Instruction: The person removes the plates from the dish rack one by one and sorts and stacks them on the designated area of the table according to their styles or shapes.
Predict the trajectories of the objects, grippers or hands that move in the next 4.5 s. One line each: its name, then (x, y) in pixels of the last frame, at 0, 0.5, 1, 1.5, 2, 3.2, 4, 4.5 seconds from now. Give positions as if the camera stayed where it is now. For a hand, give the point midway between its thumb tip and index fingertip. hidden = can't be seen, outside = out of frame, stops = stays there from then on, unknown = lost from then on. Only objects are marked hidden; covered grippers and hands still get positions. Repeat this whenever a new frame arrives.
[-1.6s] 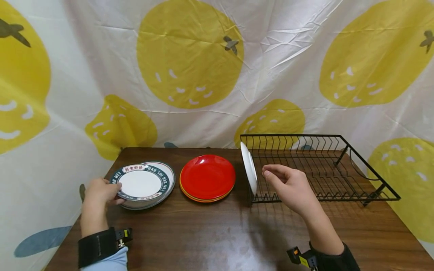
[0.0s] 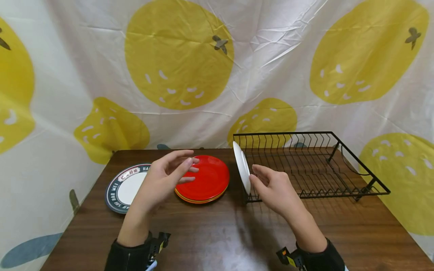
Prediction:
white plate with teal lettered rim: (242, 167) (242, 167) (248, 165) (250, 166) (257, 159) (238, 155) (234, 156) (236, 161)
left hand: (191, 156) (194, 157) (194, 158) (193, 159) (193, 159) (205, 155) (201, 155) (204, 157)
right hand: (245, 168) (231, 176) (235, 173) (245, 168) (264, 158) (263, 159) (262, 152) (266, 154)

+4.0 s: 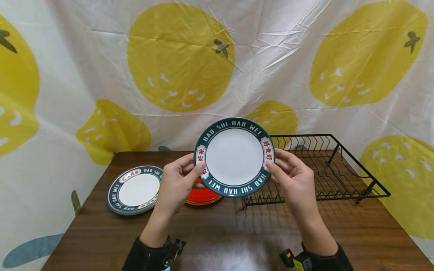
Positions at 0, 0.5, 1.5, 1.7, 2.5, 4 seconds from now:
white plate with teal lettered rim: (235, 157) (237, 162) (234, 164) (222, 158) (127, 159) hidden
left hand: (202, 156) (205, 159) (202, 159) (190, 155) (108, 164) unknown

